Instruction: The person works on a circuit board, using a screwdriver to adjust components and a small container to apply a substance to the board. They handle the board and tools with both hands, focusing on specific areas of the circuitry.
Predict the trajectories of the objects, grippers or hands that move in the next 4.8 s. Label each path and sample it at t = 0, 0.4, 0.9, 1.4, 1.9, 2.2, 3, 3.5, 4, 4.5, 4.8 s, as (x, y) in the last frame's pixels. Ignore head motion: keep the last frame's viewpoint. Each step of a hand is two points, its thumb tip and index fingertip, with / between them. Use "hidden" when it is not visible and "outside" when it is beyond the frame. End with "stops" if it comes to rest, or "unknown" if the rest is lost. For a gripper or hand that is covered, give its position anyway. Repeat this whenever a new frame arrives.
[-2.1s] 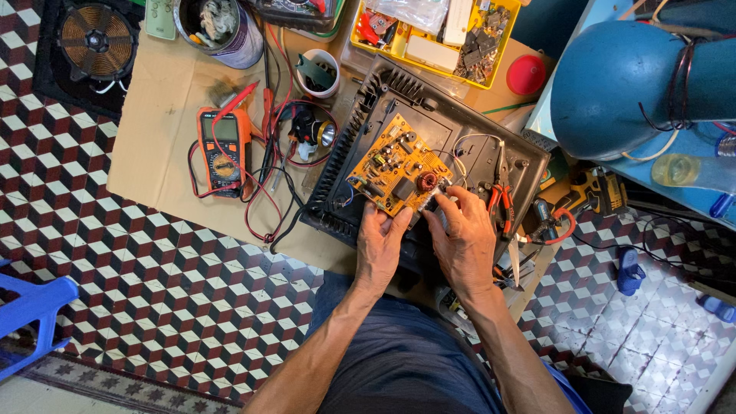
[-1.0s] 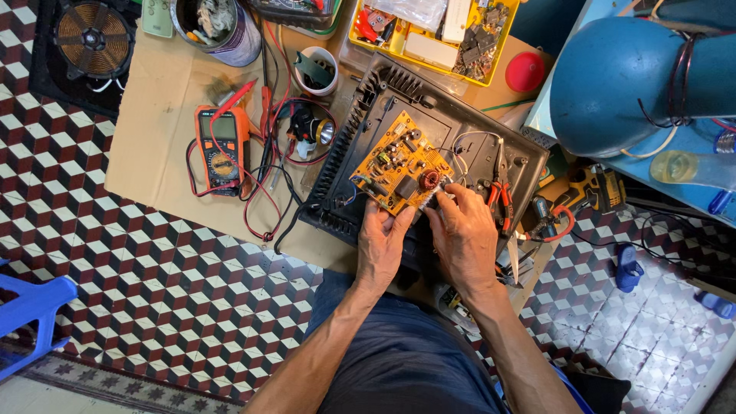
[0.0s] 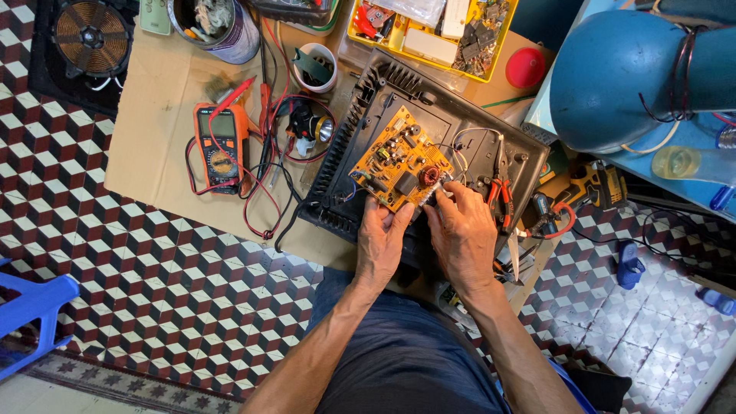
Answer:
circuit board with heatsink: (407, 164) (407, 165) (407, 165) (408, 168) (406, 164) (406, 164) (403, 165) (418, 184) (429, 164) (426, 177) (434, 177)
small gray electronic component: hidden hidden hidden hidden hidden hidden (460, 200) (495, 220) (522, 193) stops
left hand: (407, 208)/(398, 189) (408, 208)/(399, 191) (408, 208)/(400, 193) (420, 212)/(402, 192) (416, 200)/(409, 193) (417, 199)/(415, 192) (411, 195)/(404, 186) (391, 227)/(377, 207) (411, 226)/(450, 184) (414, 222)/(466, 193) (423, 226)/(469, 195)
right hand: (429, 210)/(439, 191) (429, 209)/(441, 191) (429, 209)/(439, 191) (427, 209)/(439, 190) (429, 208)/(438, 189) (427, 207)/(437, 193) (475, 201)/(468, 193) (513, 219)/(502, 207) (546, 189)/(543, 170) (480, 297)/(474, 291) (459, 291)/(454, 277)

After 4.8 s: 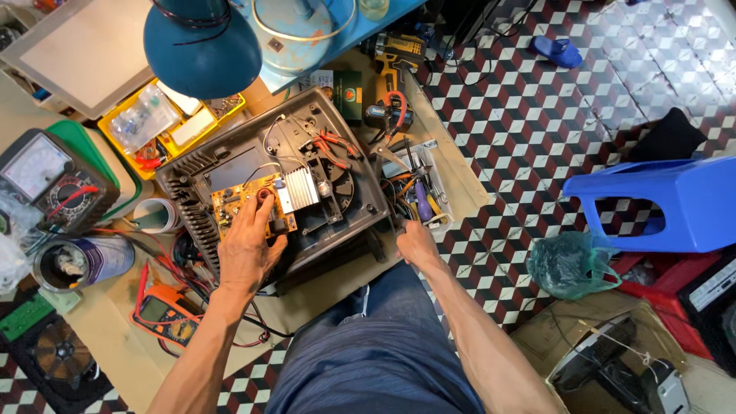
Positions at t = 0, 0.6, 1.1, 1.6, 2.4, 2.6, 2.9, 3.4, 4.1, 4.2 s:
circuit board with heatsink: (262, 204) (241, 199) (207, 236) (261, 212) (256, 193) stops
left hand: (282, 239)/(268, 195) (249, 226)/(232, 208) (176, 260)/(178, 251) (234, 214)/(237, 198) (228, 180)/(239, 176) stops
right hand: (403, 234)/(394, 228) (411, 215)/(411, 217) (430, 219)/(429, 214) (430, 225)/(430, 210) (239, 165)/(237, 150) (245, 168)/(244, 156) (246, 168)/(246, 156) (245, 169)/(244, 157) (249, 179)/(236, 165) (251, 181)/(240, 167)

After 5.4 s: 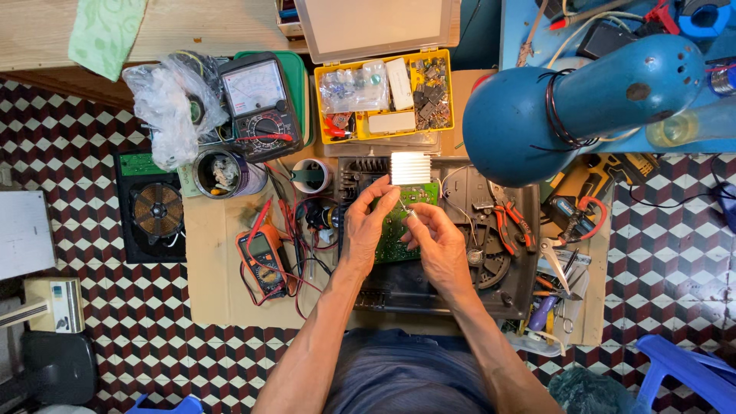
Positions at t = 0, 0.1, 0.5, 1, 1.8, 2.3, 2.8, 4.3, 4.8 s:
small metal screwdriver: (412, 215) (408, 215) (394, 218) (454, 215) (440, 205) (426, 210) (424, 196) (425, 192) (422, 198)
left hand: (392, 194)/(396, 190) (387, 190)/(391, 184) (364, 184)/(376, 183) (382, 190)/(385, 186) (400, 203)/(393, 194) (405, 199)/(391, 188) (404, 199)/(395, 192) stops
right hand: (410, 220)/(409, 207) (403, 223)/(406, 208) (393, 228)/(396, 217) (446, 217)/(447, 208) (434, 208)/(436, 195) (422, 216)/(421, 198) (423, 205)/(424, 192) (413, 194)/(424, 186) (425, 204)/(426, 204)

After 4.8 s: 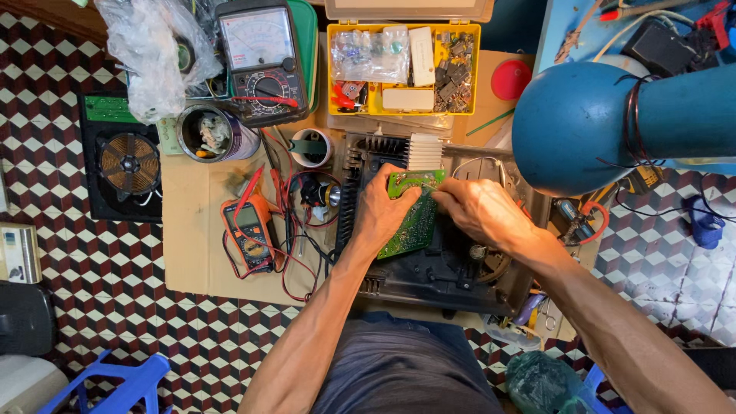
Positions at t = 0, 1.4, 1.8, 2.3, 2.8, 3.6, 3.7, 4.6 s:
small metal screwdriver: (438, 190) (463, 195) (456, 195) (452, 195) (446, 192) (436, 189) (436, 187) hidden
right hand: (441, 198)/(441, 196) (456, 198)/(462, 192) (449, 198)/(455, 189) (442, 195)/(451, 192) (436, 194)/(454, 195) (443, 209)/(440, 188) (447, 206)/(443, 196) (436, 203)/(437, 193)

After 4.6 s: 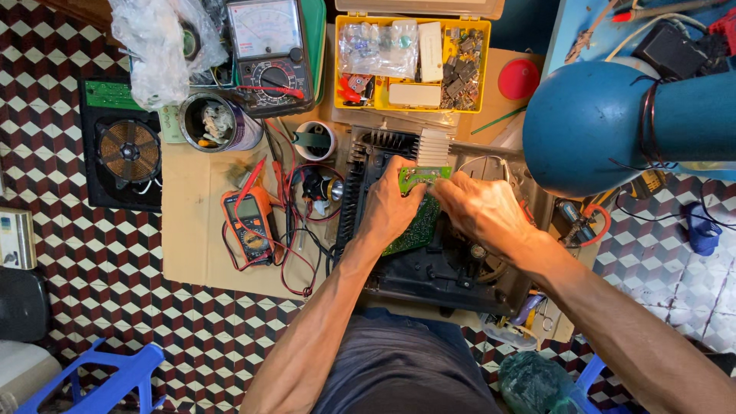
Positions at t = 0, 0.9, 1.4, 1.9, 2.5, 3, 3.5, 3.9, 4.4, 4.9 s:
small metal screwdriver: hidden (446, 182) (446, 192) (445, 199) (438, 196) (430, 189) (434, 187) (435, 186) (435, 187) hidden
right hand: (442, 199)/(444, 188) (447, 186)/(448, 187) (442, 192)/(447, 187) (436, 202)/(437, 189) (436, 203)/(435, 191) (442, 211)/(431, 189) (437, 205)/(434, 191) (449, 210)/(433, 184) (436, 189)/(432, 198) (443, 211)/(427, 192)

